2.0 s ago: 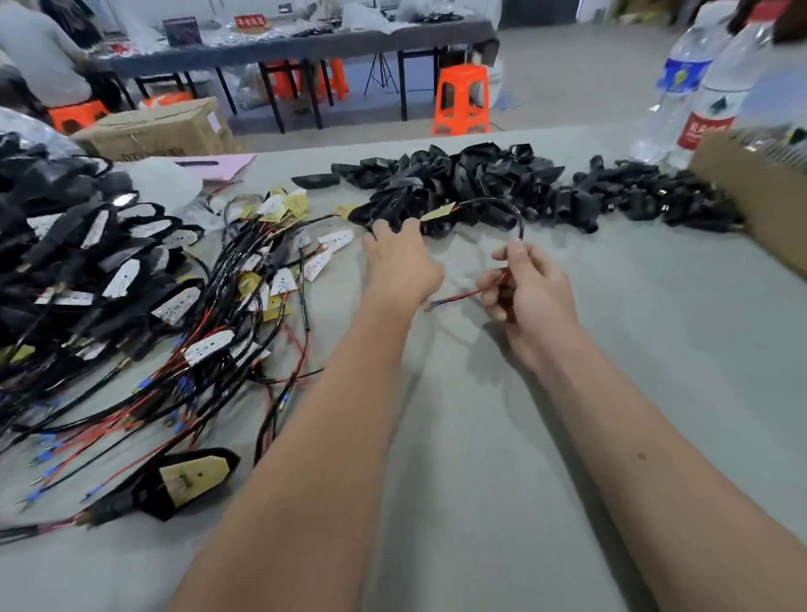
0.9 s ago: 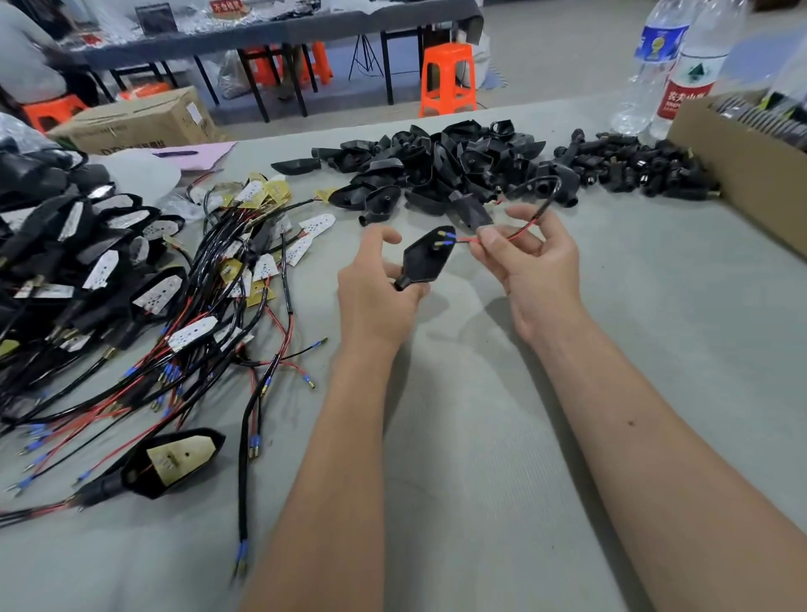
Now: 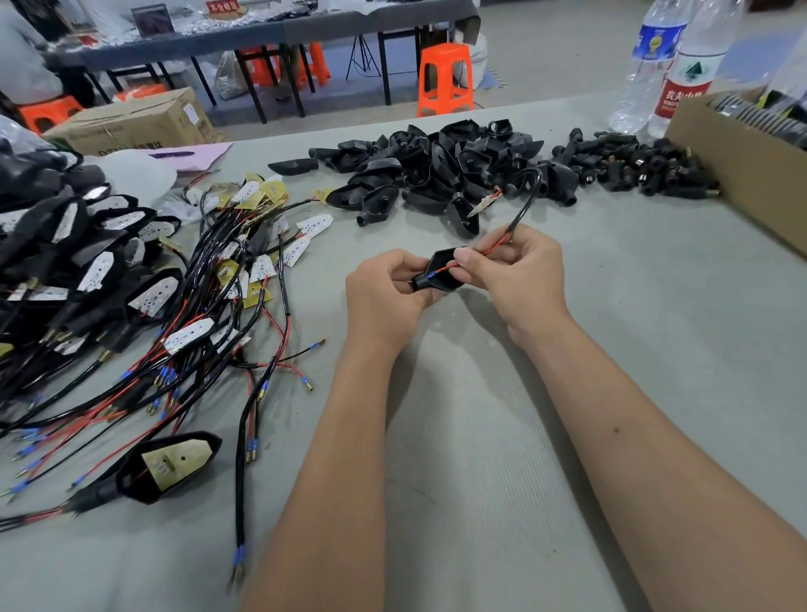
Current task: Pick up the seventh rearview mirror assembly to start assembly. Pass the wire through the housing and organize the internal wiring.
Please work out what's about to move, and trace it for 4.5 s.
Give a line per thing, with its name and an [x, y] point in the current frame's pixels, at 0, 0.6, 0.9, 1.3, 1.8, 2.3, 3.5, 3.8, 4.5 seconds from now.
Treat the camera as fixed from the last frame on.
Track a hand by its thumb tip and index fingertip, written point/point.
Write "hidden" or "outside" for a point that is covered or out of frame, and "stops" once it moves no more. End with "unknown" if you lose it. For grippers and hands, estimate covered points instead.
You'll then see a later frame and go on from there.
black plastic mirror housing: [440, 270] [446, 257] [451, 255] [463, 249] [486, 246] [509, 239] [463, 281] stops
black and red cable with LED board: [533, 192] [544, 200] [526, 196] [532, 192] [562, 222] [517, 232] [484, 248] [463, 251] [478, 260]
left hand: [438, 299]/[429, 273] [419, 263]/[425, 264] [427, 271]/[426, 267] [423, 256]/[417, 255] [423, 263]/[427, 261] [389, 259]/[393, 255] [436, 293]/[436, 265] [449, 291]/[440, 272] [425, 291]/[424, 272]
right hand: [459, 258]/[478, 254] [458, 257]/[477, 255] [451, 264]/[473, 260] [448, 241]/[475, 228] [501, 210]/[499, 215] [554, 191]/[519, 222] [474, 241]/[483, 227] [450, 256]/[461, 245] [528, 201]/[524, 214]

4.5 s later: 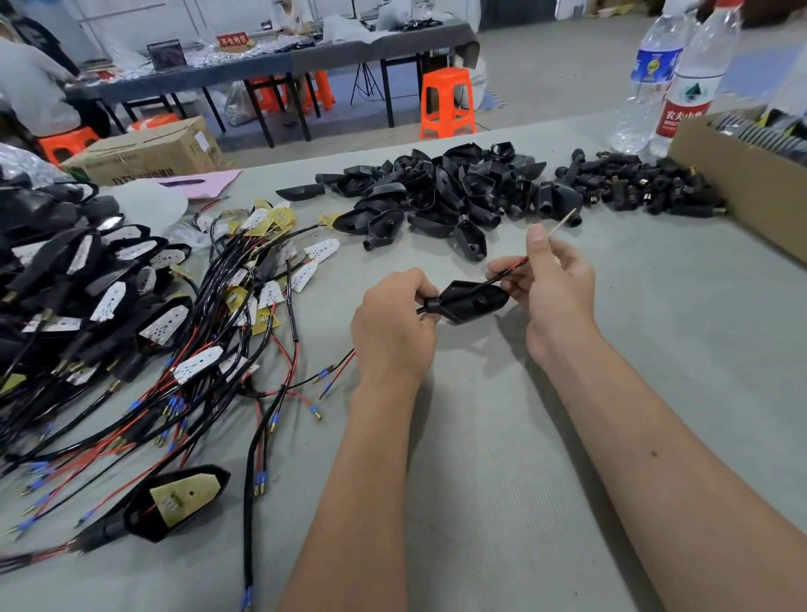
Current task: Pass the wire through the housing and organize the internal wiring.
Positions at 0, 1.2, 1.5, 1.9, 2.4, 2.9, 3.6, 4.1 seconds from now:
black and red cable with LED board: [485, 284] [504, 286] [432, 312] [424, 311] [433, 302] [430, 303] stops
right hand: [534, 226]/[530, 238] [517, 252]/[528, 266] [517, 233]/[516, 259] [554, 231]/[528, 251] [504, 260]/[501, 253] [505, 272]/[489, 264] [489, 284]/[491, 276] [482, 280]/[487, 279]

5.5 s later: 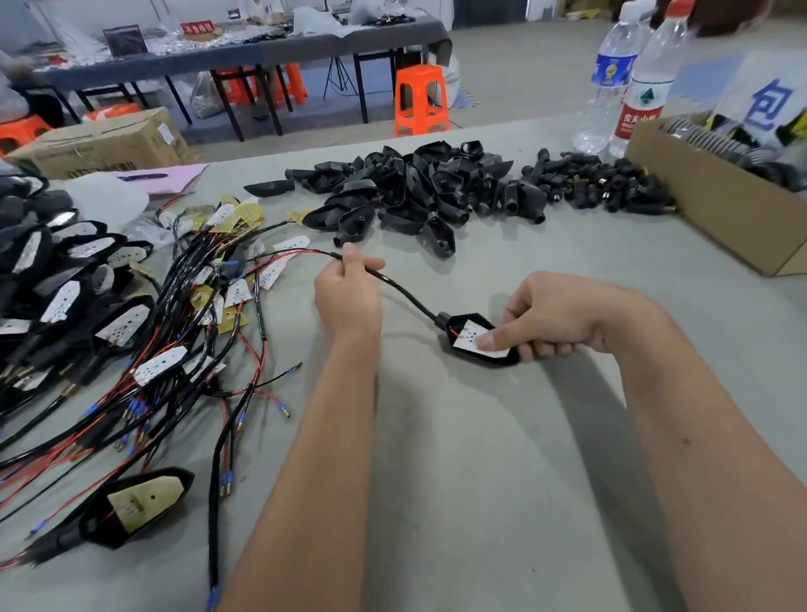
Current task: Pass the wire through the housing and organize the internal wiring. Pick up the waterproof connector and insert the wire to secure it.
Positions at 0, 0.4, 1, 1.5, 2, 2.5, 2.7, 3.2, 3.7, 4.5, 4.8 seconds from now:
black plastic mirror housing: [480, 341] [467, 357] [473, 385] [503, 367] [507, 418] [494, 427] [495, 429] [494, 433] [493, 432] [490, 440] [488, 439]
black and red cable with LED board: [397, 288] [447, 286] [474, 314] [445, 328] [419, 372] [413, 368] [412, 369] [409, 370] [408, 373] [421, 362] [425, 345]
black cylindrical waterproof connector: hidden hidden hidden [480, 217] [485, 257] [488, 255] [485, 256] [488, 257] [485, 258] [467, 256] [500, 245]
left hand: [344, 250]/[380, 267] [430, 254]/[427, 230] [462, 241]/[455, 203] [444, 208]/[465, 233] [417, 253]/[436, 258] [447, 258]/[450, 269] [442, 262]/[446, 271] [444, 268]/[450, 280] [442, 267]/[446, 281] [446, 266]/[432, 264] [441, 277]/[433, 269]
right hand: [476, 346]/[514, 352] [558, 234]/[563, 247] [487, 220]/[474, 204] [502, 226]/[489, 221] [494, 254]/[508, 263] [502, 251]/[499, 244] [499, 253]/[495, 246] [501, 251]/[498, 243] [499, 252]/[495, 243] [478, 245]/[468, 241] [515, 235]/[507, 234]

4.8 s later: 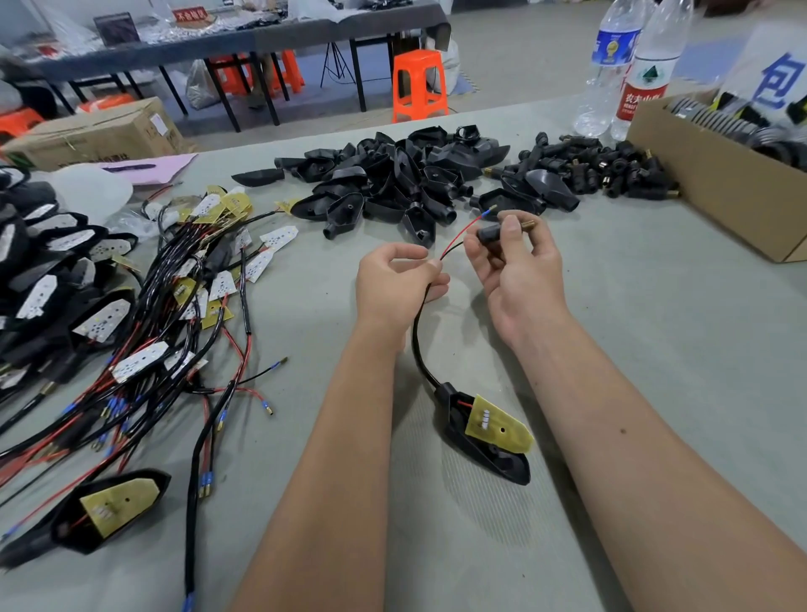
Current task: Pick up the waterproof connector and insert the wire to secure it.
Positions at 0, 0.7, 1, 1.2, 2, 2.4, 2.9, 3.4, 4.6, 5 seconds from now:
black plastic mirror housing: [480, 435] [482, 435] [486, 437] [482, 439] [488, 444] [493, 446] stops
black and red cable with LED board: [415, 338] [411, 362] [416, 371] [419, 325] [437, 332] [433, 336] [426, 334] [436, 328] [434, 333] [431, 336]
black cylindrical waterproof connector: [492, 233] [452, 257] [442, 261] [465, 254] [481, 250] [473, 253] [472, 250] [481, 241] [480, 243] [471, 245]
left hand: [431, 267]/[423, 259] [431, 262]/[444, 238] [408, 232]/[422, 238] [362, 235]/[366, 225] [439, 262]/[456, 257] [443, 270]/[431, 261] [427, 250]/[422, 257] [428, 258]/[427, 253] [440, 261]/[439, 257] [445, 257]/[434, 253]
right hand: [508, 223]/[500, 222] [476, 227]/[445, 250] [468, 232]/[438, 256] [496, 233]/[465, 245] [513, 231]/[477, 242] [503, 225]/[473, 246] [502, 223]/[473, 246] [517, 219]/[485, 232] [509, 220]/[478, 233] [498, 217]/[469, 233]

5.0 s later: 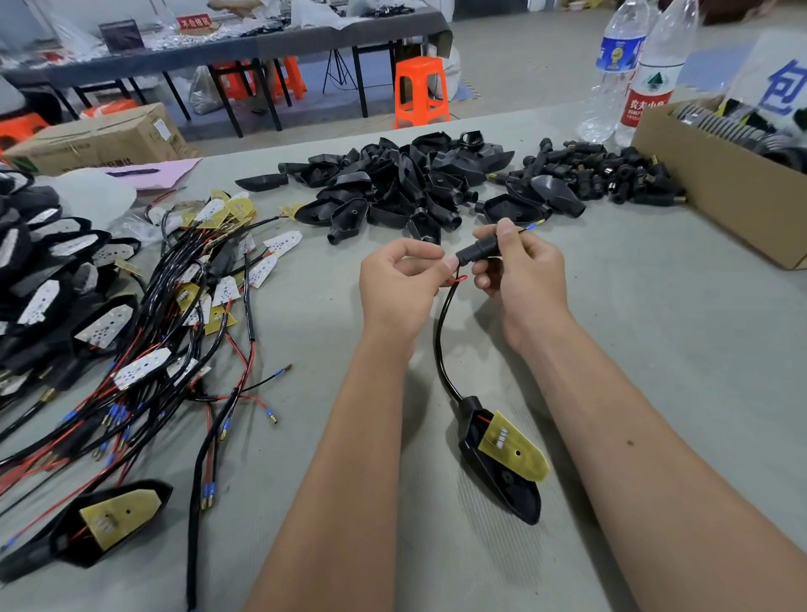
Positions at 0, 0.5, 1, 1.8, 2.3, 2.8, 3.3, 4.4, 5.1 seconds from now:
black plastic mirror housing: [499, 461] [488, 443] [489, 445] [481, 435] [482, 436] [456, 427] [446, 433] [440, 435] [429, 449]
black and red cable with LED board: [438, 343] [433, 332] [425, 351] [431, 365] [428, 360] [386, 366] [387, 360] [386, 371] [386, 369]
black cylindrical waterproof connector: [478, 251] [485, 246] [481, 253] [472, 253] [489, 245] [455, 256] [456, 264] [452, 262] [473, 259]
left hand: [451, 264]/[441, 259] [448, 273]/[451, 270] [453, 279]/[459, 277] [456, 277]/[444, 267] [469, 272]/[464, 276] [432, 256]/[424, 254] [431, 278]/[427, 282] [435, 254]/[431, 265] [436, 272]/[450, 282]
right hand: [505, 223]/[476, 239] [514, 222]/[486, 236] [502, 218]/[475, 241] [487, 220]/[470, 246] [528, 216]/[491, 236] [478, 244]/[475, 252] [491, 249]/[492, 245] [472, 252]/[488, 237] [505, 228]/[523, 229]

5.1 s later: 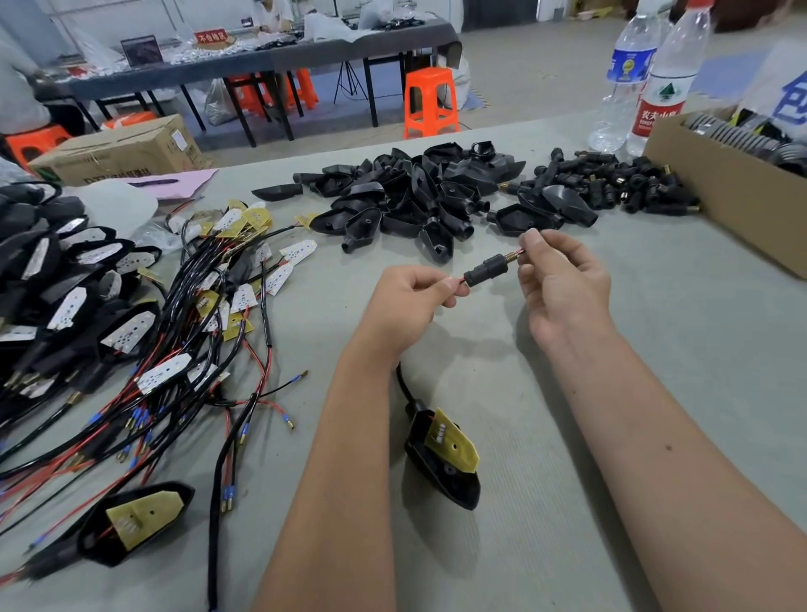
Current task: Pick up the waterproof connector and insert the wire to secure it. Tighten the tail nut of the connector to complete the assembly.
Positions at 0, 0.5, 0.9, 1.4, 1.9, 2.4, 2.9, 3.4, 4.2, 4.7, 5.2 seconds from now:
black plastic mirror housing: [443, 457] [442, 459] [441, 462] [440, 460] [431, 447] [426, 416] [423, 405] [420, 398] [415, 367] [410, 338] [416, 327]
black and red cable with LED board: [400, 376] [407, 377] [413, 368] [420, 347] [419, 336] [415, 343] [505, 255] [521, 250] [528, 241] [528, 252] [535, 237]
black cylindrical waterproof connector: [487, 269] [483, 265] [468, 257] [491, 267] [478, 268] [470, 256] [470, 269] [468, 269] [471, 270] [479, 271] [473, 267]
left hand: [450, 282]/[463, 291] [459, 262]/[465, 277] [444, 258]/[450, 286] [452, 305]/[451, 298] [448, 289]/[450, 289] [446, 271]/[449, 279] [453, 276]/[452, 281] [451, 280]/[449, 283] [453, 281]/[451, 291] [455, 302]/[448, 299] [453, 292]/[448, 287]
right hand: [518, 238]/[536, 239] [517, 227]/[522, 229] [498, 240]/[490, 240] [535, 233]/[520, 235] [527, 237]/[525, 236] [516, 234]/[511, 234] [531, 242]/[528, 240] [501, 247]/[501, 250] [505, 243]/[502, 246] [551, 240]/[544, 242] [491, 243]/[493, 247]

